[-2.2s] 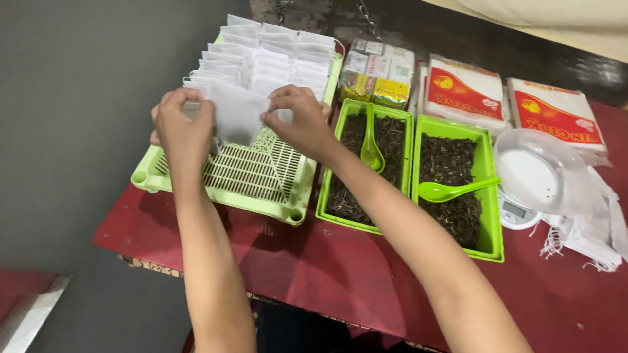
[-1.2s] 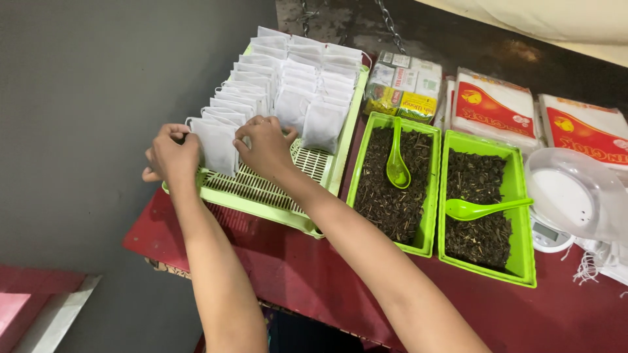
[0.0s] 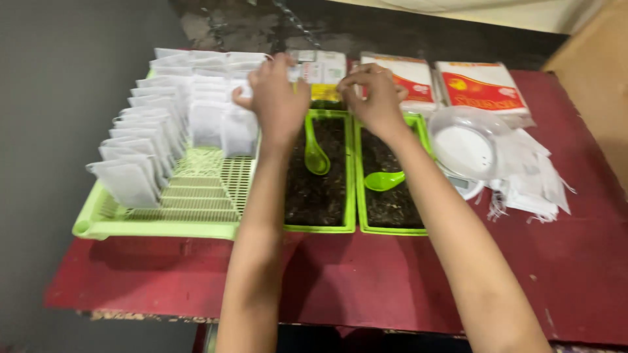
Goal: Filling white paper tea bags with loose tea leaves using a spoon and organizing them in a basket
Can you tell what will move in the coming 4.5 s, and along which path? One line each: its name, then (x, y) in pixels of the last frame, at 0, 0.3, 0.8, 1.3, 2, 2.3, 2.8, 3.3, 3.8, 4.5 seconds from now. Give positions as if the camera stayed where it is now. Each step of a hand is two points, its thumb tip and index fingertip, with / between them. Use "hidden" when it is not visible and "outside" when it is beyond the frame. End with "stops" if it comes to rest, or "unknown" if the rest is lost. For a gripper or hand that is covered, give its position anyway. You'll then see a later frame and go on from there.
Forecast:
white drawstring paper tea bag: hidden hidden hidden hidden (537, 126) (490, 108) (399, 96) (368, 107) (367, 147) (376, 143)
left hand: (300, 84)/(295, 66) (425, 92)/(424, 87) (516, 137)/(517, 127) (535, 163)/(534, 155) (540, 105)/(536, 130) (510, 92)/(478, 95) (408, 86)/(398, 72) (379, 102)/(362, 92) (352, 150)/(348, 158) (364, 138)/(363, 142)
right hand: (345, 88)/(338, 90) (454, 91)/(449, 88) (549, 131)/(552, 121) (542, 157)/(547, 151) (550, 114)/(555, 114) (507, 117)/(494, 113) (446, 89)/(442, 79) (411, 90)/(409, 91) (373, 140)/(376, 139) (381, 136)/(381, 137)

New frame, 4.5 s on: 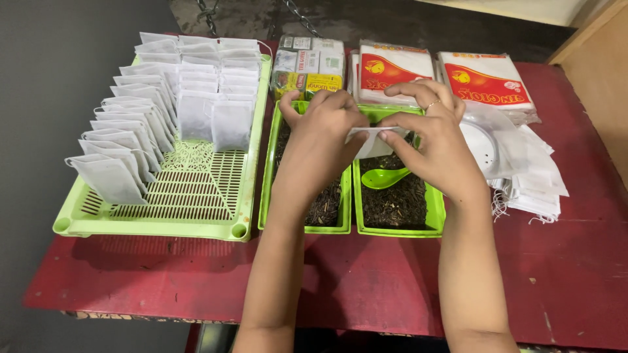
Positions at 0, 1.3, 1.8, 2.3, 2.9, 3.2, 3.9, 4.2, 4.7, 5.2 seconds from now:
left hand: (361, 135)/(360, 139) (362, 114)/(362, 113) (358, 114)/(357, 115) (374, 129)/(370, 111) (372, 133)/(373, 121) (368, 125)/(369, 120) (392, 138)/(383, 120) (387, 150)/(385, 127) (377, 127)/(375, 122) (378, 120)/(372, 117)
right hand: (380, 133)/(379, 134) (386, 133)/(379, 115) (385, 137)/(380, 117) (389, 123)/(400, 119) (389, 126)/(399, 120) (391, 127)/(395, 113) (394, 126)/(394, 120) (386, 133)/(393, 126) (396, 126)/(401, 119) (397, 120)/(401, 115)

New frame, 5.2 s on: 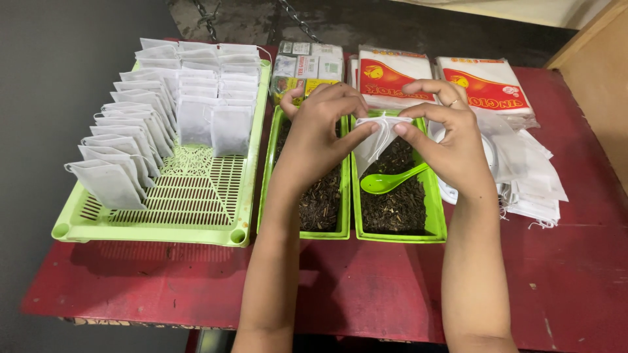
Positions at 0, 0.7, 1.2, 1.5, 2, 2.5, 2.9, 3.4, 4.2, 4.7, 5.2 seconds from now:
white drawstring paper tea bag: (377, 139) (388, 120) (390, 138) (395, 128) (390, 141) (359, 128) (362, 129) (365, 132) (367, 135) stops
green plastic spoon: (391, 181) (391, 181) (391, 181) (391, 181) (391, 181) (393, 179) (391, 170) (402, 134) (410, 163) (389, 196) (385, 179)
left hand: (375, 126)/(369, 124) (375, 124)/(366, 123) (390, 141)/(381, 125) (389, 155)/(375, 145) (380, 170)/(380, 145) (338, 144)/(340, 131) (339, 143)/(341, 134) (341, 145)/(344, 137) (335, 145)/(343, 146) (337, 148)/(343, 148) (340, 151)/(345, 145)
right hand: (395, 126)/(399, 121) (388, 137)/(408, 133) (404, 122)/(407, 115) (412, 119)/(415, 112) (404, 143)/(409, 129) (418, 179)/(415, 166) (408, 166)/(412, 158) (417, 140)/(421, 136) (433, 167)/(424, 161) (395, 189)/(394, 187) (393, 173)/(396, 165)

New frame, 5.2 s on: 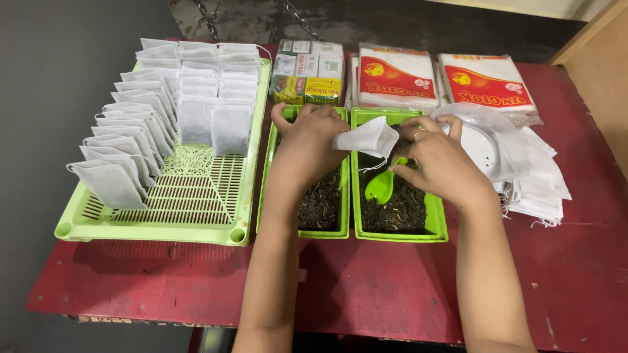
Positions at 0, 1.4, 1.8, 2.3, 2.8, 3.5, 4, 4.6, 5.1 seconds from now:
white drawstring paper tea bag: (368, 138) (366, 136) (366, 145) (362, 147) (361, 144) (375, 140) (350, 119) (346, 124) (347, 132)
green plastic spoon: (386, 178) (378, 161) (393, 177) (414, 159) (434, 128) (428, 111) (432, 115) (387, 177) (406, 170)
left hand: (340, 151)/(345, 144) (342, 152)/(342, 136) (338, 154)/(344, 144) (327, 153)/(329, 161) (339, 156)/(324, 159) (375, 165)/(359, 153) (344, 140)/(333, 141) (336, 147)/(327, 137) (334, 155)/(324, 151)
right hand: (393, 172)/(397, 164) (396, 155)/(398, 150) (400, 171)/(405, 167) (433, 144)/(438, 149) (477, 114)/(475, 116) (468, 116)/(469, 113) (462, 113)/(466, 110) (400, 169)/(403, 169) (426, 157)/(423, 158)

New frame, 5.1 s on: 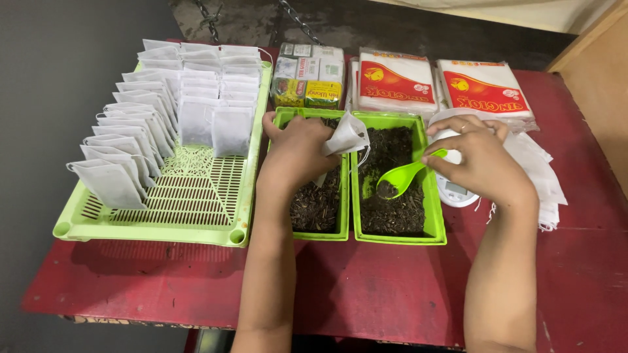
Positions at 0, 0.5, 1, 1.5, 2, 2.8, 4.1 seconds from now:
white drawstring paper tea bag: (347, 135) (350, 142) (351, 143) (349, 144) (363, 162) (372, 143) (398, 133)
green plastic spoon: (405, 174) (405, 161) (387, 163) (402, 179) (441, 145) (462, 95) (393, 186)
left hand: (334, 158)/(324, 154) (334, 164)/(326, 159) (338, 163)/(330, 154) (338, 165)/(328, 163) (360, 182)/(342, 180) (375, 164)/(368, 153) (397, 168)/(389, 133)
right hand: (425, 161)/(423, 162) (425, 156)/(422, 154) (401, 164)/(401, 161) (419, 166)/(415, 166) (479, 132)/(477, 134) (514, 97)/(512, 97) (423, 129)/(427, 130)

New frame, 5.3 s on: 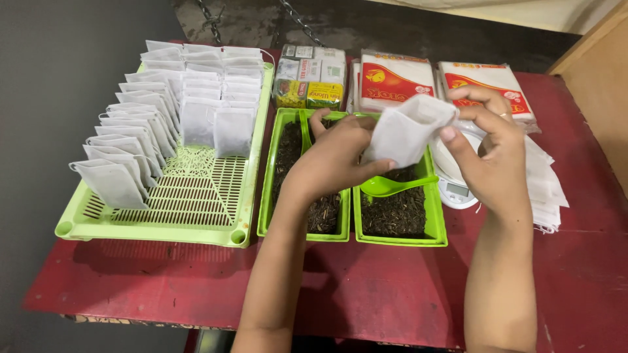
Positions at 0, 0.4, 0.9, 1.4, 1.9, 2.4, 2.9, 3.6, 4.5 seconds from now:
white drawstring paper tea bag: (408, 130) (416, 120) (435, 108) (422, 109) (422, 120) (428, 125) (413, 162) (413, 147) (388, 156)
left hand: (393, 168)/(377, 158) (405, 162)/(398, 145) (401, 151)/(388, 145) (397, 146)/(386, 139) (402, 171)/(389, 157) (396, 148)/(386, 147) (379, 142)/(382, 142) (407, 143)/(402, 130) (389, 145)/(390, 142)
right hand: (444, 127)/(444, 121) (408, 154)/(408, 148) (401, 146)/(400, 147) (401, 153)/(395, 144) (409, 148)/(410, 135) (409, 147)/(407, 129) (406, 162)/(413, 151) (401, 146)/(419, 148) (408, 150)/(402, 134)

